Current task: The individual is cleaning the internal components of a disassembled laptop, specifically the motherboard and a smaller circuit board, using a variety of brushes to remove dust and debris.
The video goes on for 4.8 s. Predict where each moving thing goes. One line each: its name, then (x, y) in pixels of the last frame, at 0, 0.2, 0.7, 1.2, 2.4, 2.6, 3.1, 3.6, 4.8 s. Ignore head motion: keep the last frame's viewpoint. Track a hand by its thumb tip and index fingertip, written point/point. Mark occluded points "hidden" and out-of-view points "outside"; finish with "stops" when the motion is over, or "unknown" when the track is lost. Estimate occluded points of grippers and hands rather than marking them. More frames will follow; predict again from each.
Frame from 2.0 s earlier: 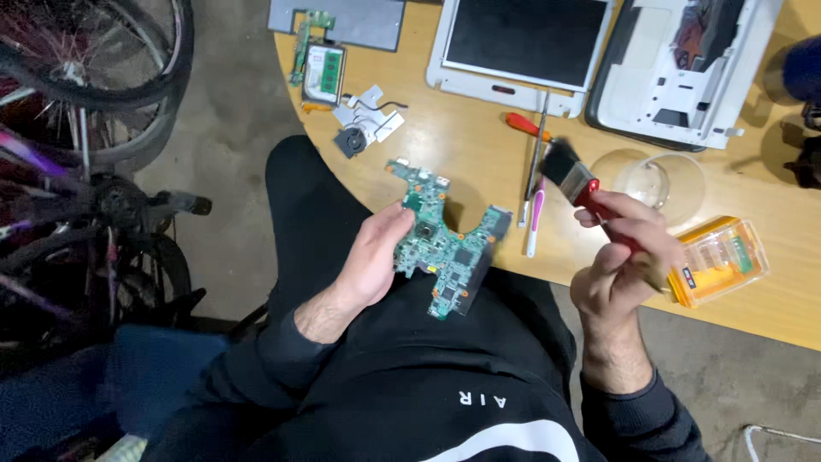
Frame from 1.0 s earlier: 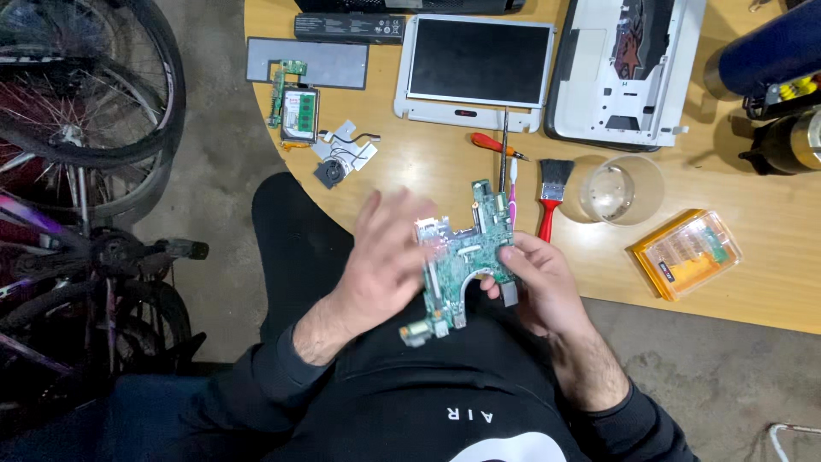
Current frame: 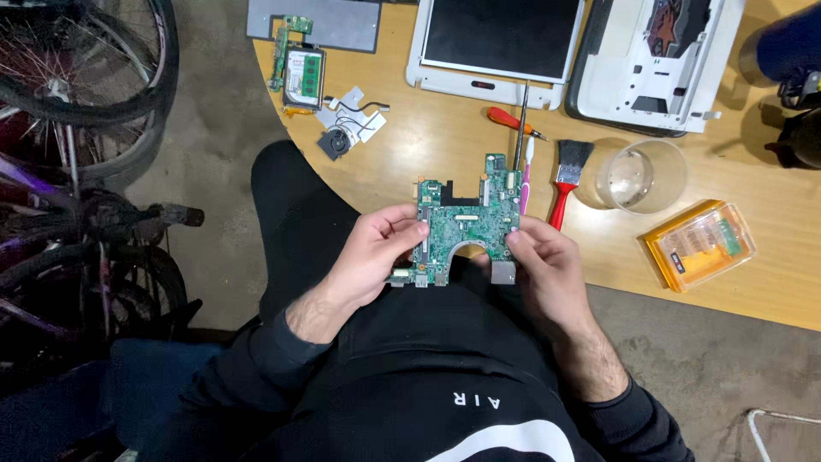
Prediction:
green laptop motherboard: (464, 226) (462, 227) (457, 229) (455, 235) (481, 232) (487, 229) (441, 256) (435, 262) (469, 298)
long thin black brush: (521, 131) (521, 131) (521, 131) (521, 131) (521, 131) (521, 131) (521, 131) (505, 138) (575, 232)
left hand: (426, 227)/(430, 218) (420, 227)/(426, 213) (412, 230)/(416, 211) (411, 230)/(416, 218) (428, 202)/(428, 180) (439, 185)/(450, 180) (419, 179)/(431, 162) (413, 180)/(427, 166) (448, 203)/(466, 185)
right hand: (506, 236)/(497, 219) (498, 238)/(492, 210) (496, 244)/(496, 232) (496, 237)/(500, 225) (508, 261)/(521, 236) (509, 270)/(521, 242) (544, 165)/(547, 168) (507, 179)/(523, 185) (490, 239)/(514, 235)

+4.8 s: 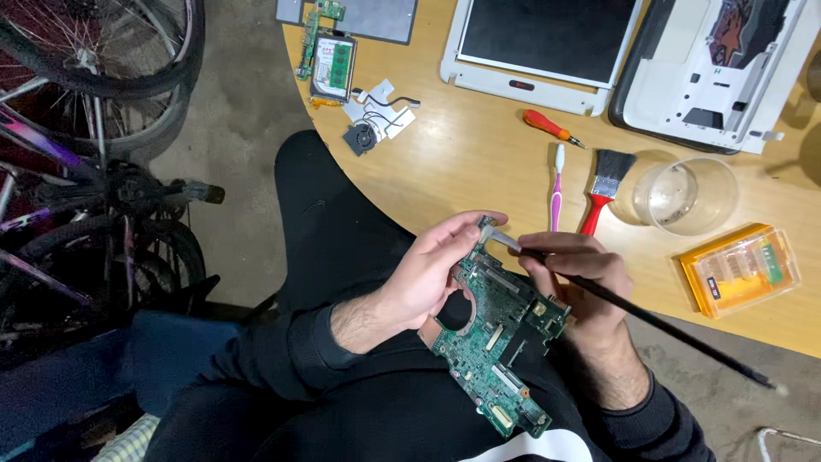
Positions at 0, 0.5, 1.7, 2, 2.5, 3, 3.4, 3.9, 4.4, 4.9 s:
green laptop motherboard: (495, 331) (491, 328) (536, 204) (531, 207) (498, 233) (481, 196) (481, 200) (476, 195) stops
long thin black brush: (635, 312) (622, 309) (636, 305) (621, 288) (625, 300) (627, 330) (628, 266) (620, 242) (620, 253) (644, 253)
left hand: (480, 230)/(499, 210) (478, 227)/(499, 205) (467, 272)/(473, 231) (467, 264)/(472, 229) (453, 267)/(460, 258) (448, 251)/(453, 241) (456, 250)/(467, 237) (448, 250)/(455, 237) (443, 252)/(449, 242) (443, 250)/(448, 243)
right hand: (520, 266)/(547, 265) (514, 259)/(532, 282) (561, 239)/(595, 204) (551, 238)/(583, 209) (536, 244)/(546, 205) (528, 308)/(569, 301) (498, 274)/(528, 259) (502, 264)/(520, 253) (505, 266)/(523, 261) (524, 271)/(540, 261)

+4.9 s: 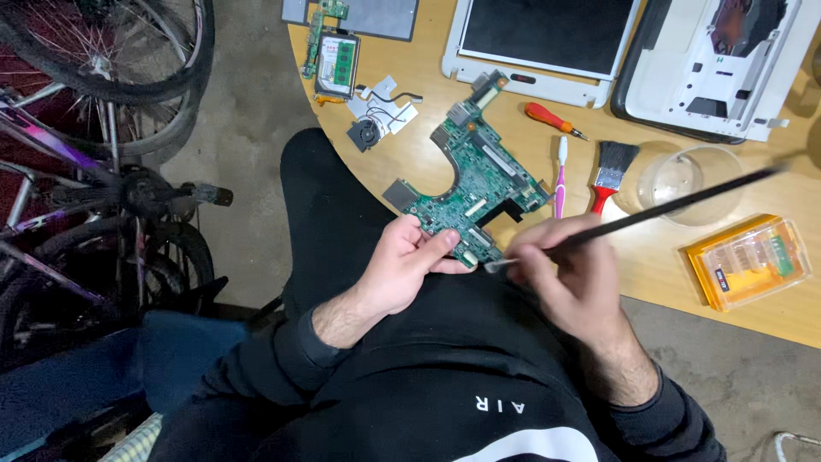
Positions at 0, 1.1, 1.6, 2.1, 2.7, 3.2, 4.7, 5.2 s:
green laptop motherboard: (475, 184) (480, 185) (479, 187) (479, 188) (483, 220) (492, 270) stops
long thin black brush: (635, 218) (637, 232) (620, 221) (616, 227) (675, 214) (558, 198) (628, 181) (622, 170)
left hand: (445, 239)/(450, 233) (457, 242)/(464, 230) (452, 244)/(457, 234) (451, 244)/(457, 235) (466, 236)/(437, 243) (480, 256)/(468, 273) (472, 239)/(482, 238) (470, 235)/(474, 245)
right hand: (523, 253)/(539, 243) (504, 252)/(530, 243) (496, 248)/(515, 246) (496, 251)/(513, 248) (638, 225)/(597, 235) (521, 274)/(558, 257) (504, 218)/(542, 201) (499, 213)/(523, 204)

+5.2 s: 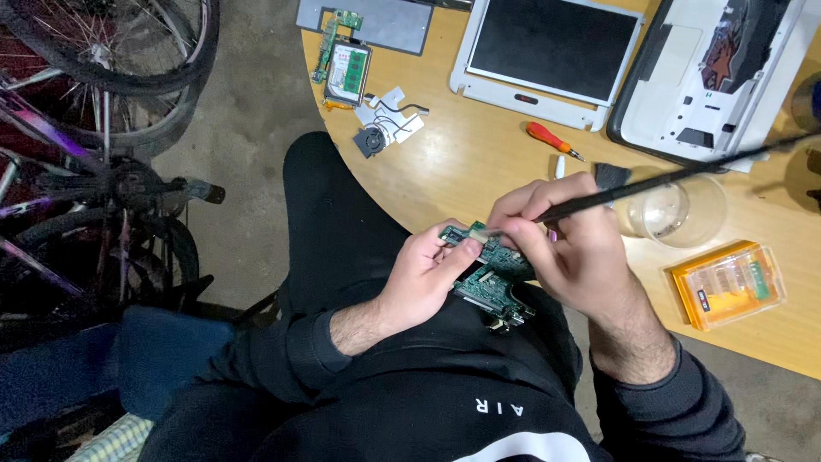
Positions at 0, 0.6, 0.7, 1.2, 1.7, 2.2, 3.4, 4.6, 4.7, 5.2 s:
green laptop motherboard: (493, 273) (488, 274) (487, 259) (459, 239) (471, 223) (529, 220) (560, 249) (561, 245) (568, 240) (606, 231)
wide red-handled paintbrush: (608, 180) (608, 180) (608, 180) (608, 180) (608, 180) (608, 180) (608, 180) (565, 169) (559, 169) (534, 169)
long thin black brush: (641, 186) (591, 189) (661, 170) (550, 228) (481, 182) stops
pink and white toothbrush: (559, 169) (559, 169) (559, 169) (559, 169) (559, 169) (559, 169) (559, 169) (544, 160) (540, 159) (496, 178)
clear plastic cup: (676, 210) (676, 210) (676, 210) (676, 210) (676, 210) (676, 210) (676, 210) (676, 210) (694, 206) (736, 214)
left hand: (477, 243)/(479, 253) (476, 241)/(484, 246) (463, 226)/(461, 243) (424, 201)/(438, 204) (438, 195)/(436, 185) (496, 231)/(498, 195) (537, 263)/(547, 236) (533, 208)/(553, 197) (531, 209)/(558, 190) (571, 255)/(601, 206)
right hand: (511, 223)/(534, 215) (507, 228)/(523, 221) (561, 194)/(569, 190) (534, 253)/(541, 225) (558, 216)/(519, 226) (595, 217)/(589, 220) (578, 261)/(579, 250) (599, 246)/(593, 250) (607, 238)/(602, 243) (636, 251)/(634, 238)

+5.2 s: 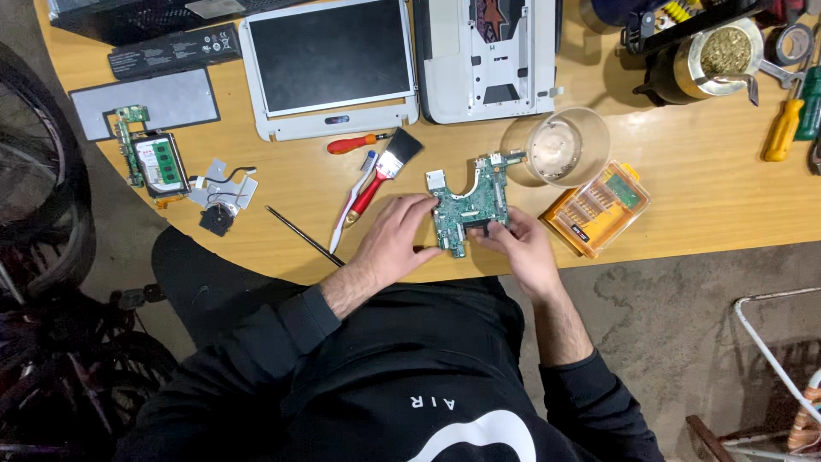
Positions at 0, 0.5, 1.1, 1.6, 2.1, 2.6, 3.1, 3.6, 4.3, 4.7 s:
green laptop motherboard: (471, 205) (477, 201) (480, 191) stops
long thin black brush: (310, 241) (310, 241) (310, 241) (293, 267) (352, 260) (394, 190) (401, 182) stops
small L-shaped green circuit board: (127, 142) (127, 142) (127, 142) (127, 142) (127, 142) (127, 142) (127, 142) (127, 151) (131, 179) (267, 263)
cooling fan with metal heatsink plate: (222, 198) (222, 198) (222, 198) (222, 198) (222, 198) (225, 198) (238, 203) stops
left hand: (436, 250)/(437, 198) (442, 243)/(443, 193) (342, 267)/(350, 256) (288, 261)/(287, 260) (281, 262)/(276, 254) (214, 247)/(189, 230) (177, 231)/(179, 234) (100, 188)/(89, 180) (64, 225)/(57, 214) (189, 285)/(174, 269)
right hand: (488, 224)/(486, 209) (492, 226)/(513, 203) (461, 236)/(460, 232) (338, 292)/(330, 280) (359, 287)/(360, 272) (371, 252)/(373, 247) (330, 267)/(332, 263) (276, 260)/(286, 261) (280, 247)/(280, 245) (275, 267)/(275, 254)

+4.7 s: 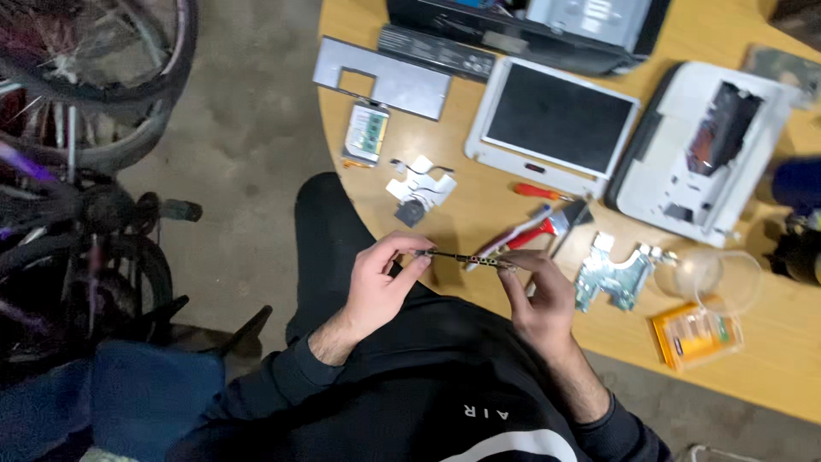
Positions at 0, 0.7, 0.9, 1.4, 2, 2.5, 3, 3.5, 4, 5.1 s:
long thin black brush: (564, 236) (564, 236) (564, 236) (564, 236) (564, 236) (565, 235) (591, 260) (648, 269) (650, 333) (670, 344)
small L-shaped green circuit board: (464, 258) (473, 303) (458, 306) (475, 314) (479, 304) (470, 282) (486, 280) (510, 264) (474, 297) (487, 304)
left hand: (429, 256)/(430, 238) (463, 285)/(474, 278) (461, 280)/(471, 278) (486, 293)/(501, 292) (498, 319)/(504, 308) (487, 301)/(481, 283) (536, 320)/(548, 296) (539, 335)/(523, 329) (517, 339)/(523, 332) (523, 352)/(524, 345)
right hand: (499, 270)/(504, 260) (506, 352)/(507, 337) (536, 300)/(537, 290) (510, 288)/(510, 269) (503, 260)/(515, 250) (542, 258)/(560, 248) (570, 301)/(574, 299) (560, 315)/(600, 330) (631, 349)/(605, 370) (583, 362)/(590, 359)

